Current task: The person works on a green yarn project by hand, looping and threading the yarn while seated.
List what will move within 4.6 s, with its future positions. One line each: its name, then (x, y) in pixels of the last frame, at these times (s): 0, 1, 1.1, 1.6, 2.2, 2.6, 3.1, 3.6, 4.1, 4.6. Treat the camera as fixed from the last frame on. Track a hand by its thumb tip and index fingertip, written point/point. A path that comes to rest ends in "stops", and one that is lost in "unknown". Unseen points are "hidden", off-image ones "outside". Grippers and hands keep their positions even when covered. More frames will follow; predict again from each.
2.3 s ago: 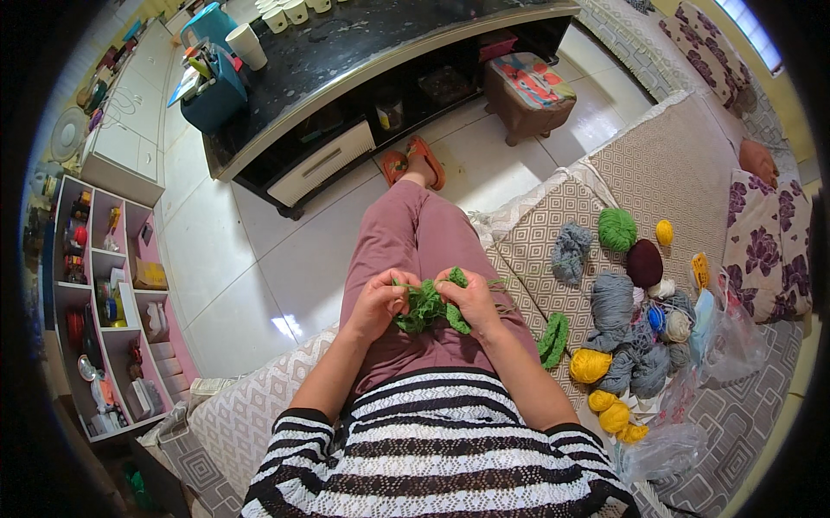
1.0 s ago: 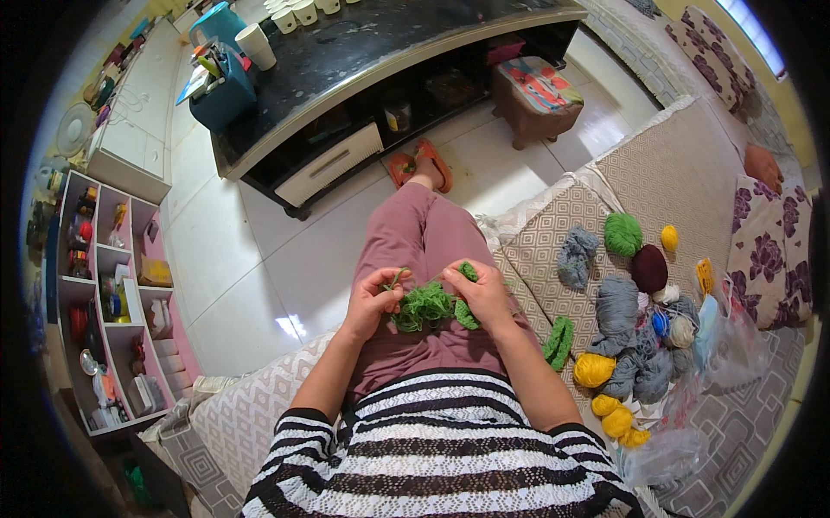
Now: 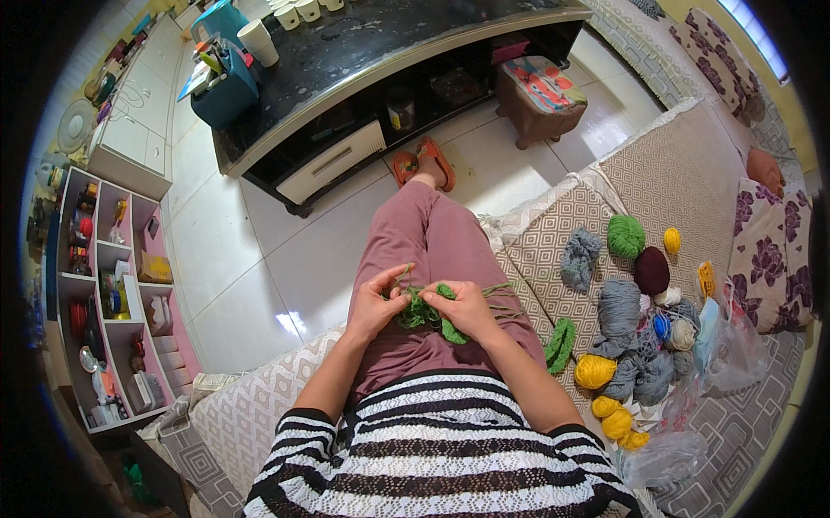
green crocheted piece with a red part: (449, 312) (451, 332) (451, 332) (466, 317) (453, 312) (455, 311) (462, 308) (466, 307) (446, 299) (425, 312)
left hand: (409, 299)/(411, 266) (410, 296)/(404, 259) (410, 295)/(403, 258) (407, 296)/(397, 254) (406, 304)/(400, 254) (407, 300)/(403, 255) (382, 291)/(391, 313) (399, 311)/(398, 294) (396, 316)/(414, 275) (400, 329)/(427, 273)
right hand: (427, 295)/(423, 294) (426, 320)/(428, 314) (425, 321)/(427, 315) (446, 299)/(452, 299) (441, 288)/(441, 294) (446, 287)/(444, 297) (448, 284)/(445, 291) (454, 281)/(449, 287) (452, 295)/(442, 280) (430, 306)/(420, 289)

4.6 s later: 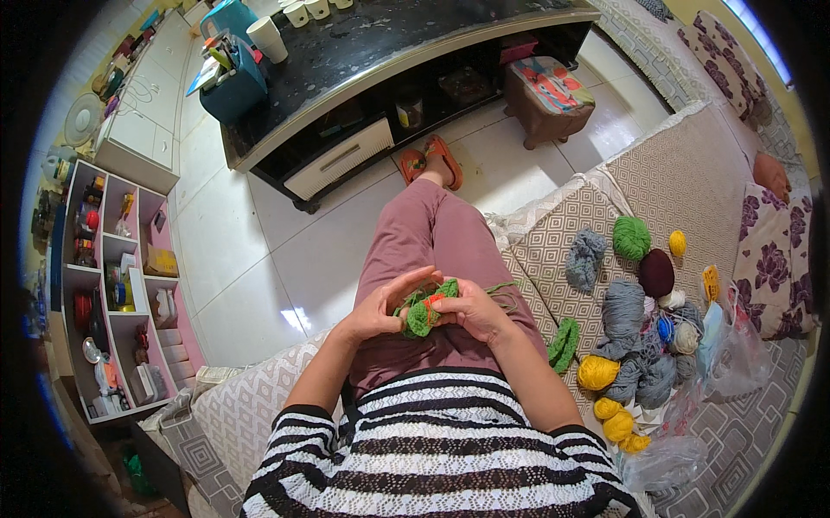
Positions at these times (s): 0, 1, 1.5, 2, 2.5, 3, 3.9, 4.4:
tangled bunch of green yarn: (414, 307) (423, 309) (423, 304) (433, 305) (434, 311) (435, 312) (431, 311) (427, 311)
green crocheted piece with a red part: (429, 308) (454, 295) (445, 296) (459, 295) (485, 270) (563, 251) (708, 328) (490, 321)
left hand: (405, 325)/(432, 269) (413, 327)/(439, 278) (415, 341)/(447, 332) (413, 340)/(445, 331) (411, 337)/(445, 304) (408, 328)/(432, 279) (403, 326)/(424, 275) (393, 322)/(418, 273)
right hand: (435, 302)/(426, 286) (435, 293)/(435, 287) (444, 299)/(434, 292) (451, 294)/(454, 288) (505, 261)/(501, 263) (591, 241)/(575, 235) (725, 323)/(718, 321) (475, 329)/(476, 308)

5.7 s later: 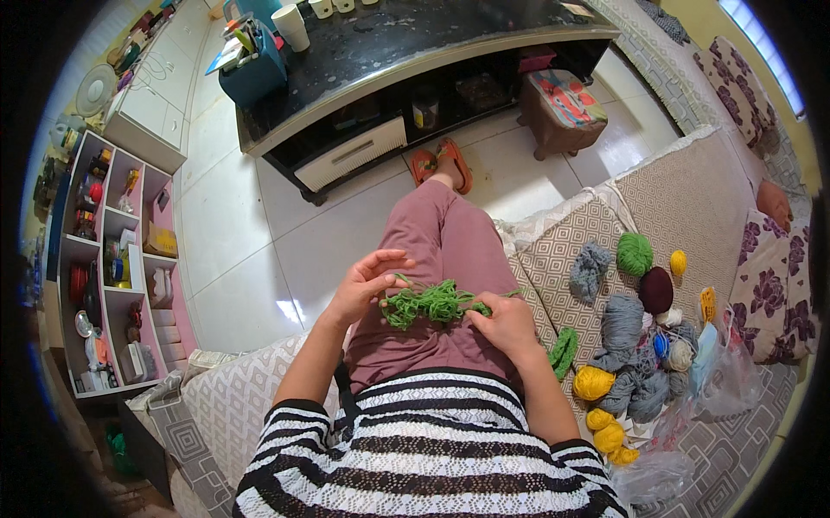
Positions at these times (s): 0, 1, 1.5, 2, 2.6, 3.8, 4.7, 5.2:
tangled bunch of green yarn: (425, 304) (421, 298) (424, 303) (424, 301) (430, 278) (431, 277) (447, 263) (452, 272)
green crocheted piece with a red part: (477, 308) (502, 316) (517, 287) (529, 283) (531, 280) (503, 247) (501, 236) (529, 257)
left hand: (395, 277)/(404, 254) (385, 261)/(393, 246) (401, 309)/(410, 285) (396, 279)/(400, 282) (377, 267)/(384, 269) (344, 227)/(356, 231) (423, 216)/(432, 211) (458, 262)/(459, 242)
right hand: (470, 313)/(478, 305) (483, 316)/(487, 312) (500, 281)/(502, 280) (518, 274)/(521, 273) (520, 270)/(522, 269) (488, 238)/(491, 239) (479, 231)/(482, 231) (507, 258)/(508, 253)

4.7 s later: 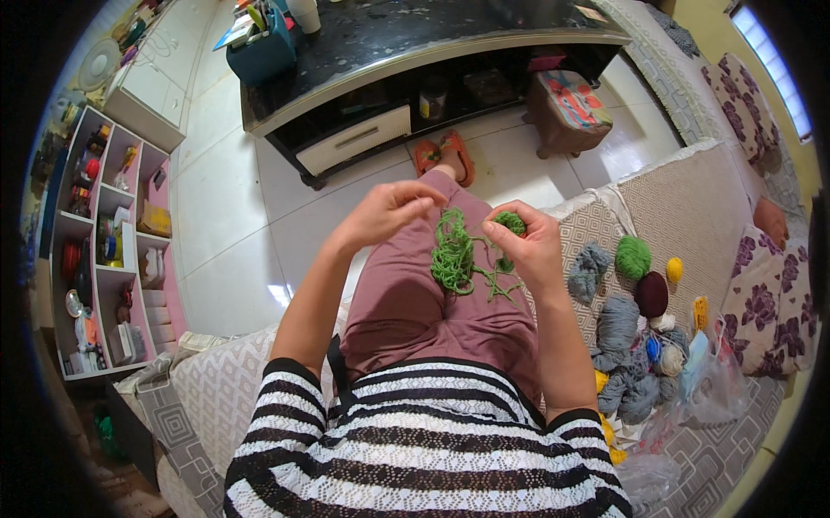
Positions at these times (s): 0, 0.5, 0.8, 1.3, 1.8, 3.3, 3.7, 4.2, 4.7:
tangled bunch of green yarn: (453, 254) (456, 263) (450, 272) (433, 285) (431, 282) (435, 293) (430, 293) (436, 296) (437, 297)
green crocheted piece with a red part: (510, 229) (538, 252) (568, 267) (621, 317) (667, 375) (468, 298) stops
left hand: (430, 205)/(440, 200) (460, 253)/(462, 234) (442, 265)/(436, 254) (418, 270)/(421, 274) (405, 262)/(411, 268) (421, 295)/(434, 298) (402, 286)/(408, 270) (436, 297)/(439, 293) (427, 301)/(432, 295)
right hand: (488, 223)/(490, 223) (515, 251)/(516, 246) (547, 267)/(552, 259) (599, 316)/(606, 308) (652, 365)/(654, 378) (448, 298)/(456, 288) (452, 297)/(456, 293) (450, 301)/(454, 297) (457, 306)/(461, 289)

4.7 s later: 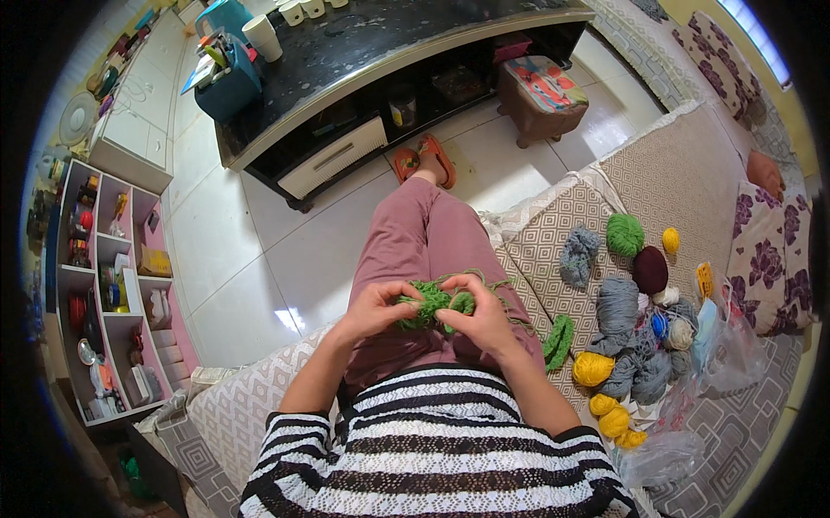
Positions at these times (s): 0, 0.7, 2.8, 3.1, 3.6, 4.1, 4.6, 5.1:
tangled bunch of green yarn: (425, 304) hidden (429, 308) (427, 317) (440, 320) (450, 326) (446, 316) (449, 301)
green crocheted piece with a red part: (460, 304) (599, 258) (488, 285) (486, 261) (492, 309) (504, 299) (511, 288) (507, 287)
left hand: (416, 309)/(421, 303) (549, 299)/(549, 295) (485, 276)/(479, 272) (476, 285)/(475, 279) (453, 291)/(457, 297) (477, 308)/(480, 295) (468, 291)/(470, 286) (457, 269)/(461, 271)
right hand: (445, 311)/(448, 294) (599, 259)/(593, 236) (503, 277)/(498, 270) (486, 273)/(490, 263) (494, 317)/(482, 304) (510, 305)/(505, 289) (520, 294)/(514, 275) (512, 289)/(506, 272)

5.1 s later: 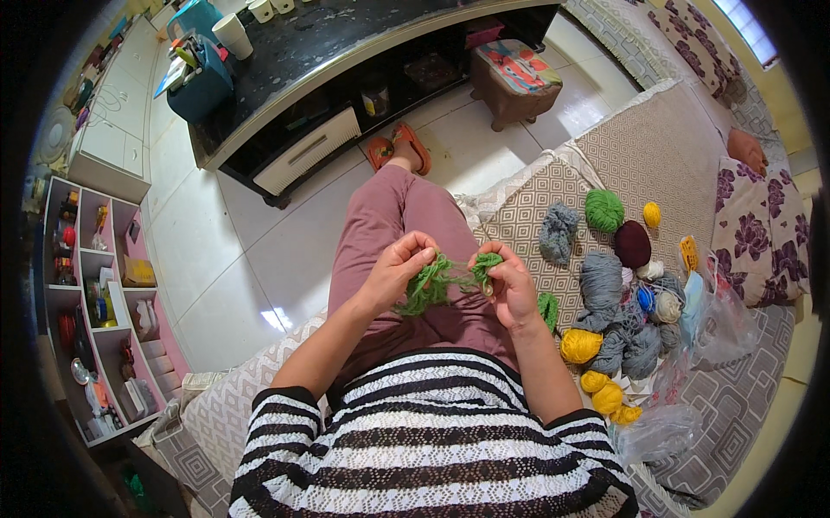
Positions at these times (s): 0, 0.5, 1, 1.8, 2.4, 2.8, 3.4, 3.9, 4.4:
tangled bunch of green yarn: (427, 285) (429, 296) (431, 296) (431, 297) (428, 299) (432, 286) (432, 296) (424, 304) (422, 307)
green crocheted piece with a red part: (485, 267) (474, 266) (484, 277) (482, 272) (492, 265) (488, 274) (488, 274) (489, 284) (485, 286)
left hand: (432, 251)/(436, 253) (441, 251)/(447, 253) (440, 255)/(444, 257) (425, 257)/(423, 248) (436, 262)/(441, 268) (421, 250)/(432, 258) (439, 270)/(447, 256) (437, 276)/(434, 277) (428, 261)/(429, 268)
right hand: (490, 269)/(483, 252) (466, 270)/(466, 261) (469, 276)/(469, 277) (461, 273)/(464, 270) (473, 270)/(476, 267) (470, 281)/(474, 274) (467, 281)/(468, 279) (479, 272)/(479, 271) (474, 274)/(473, 272)

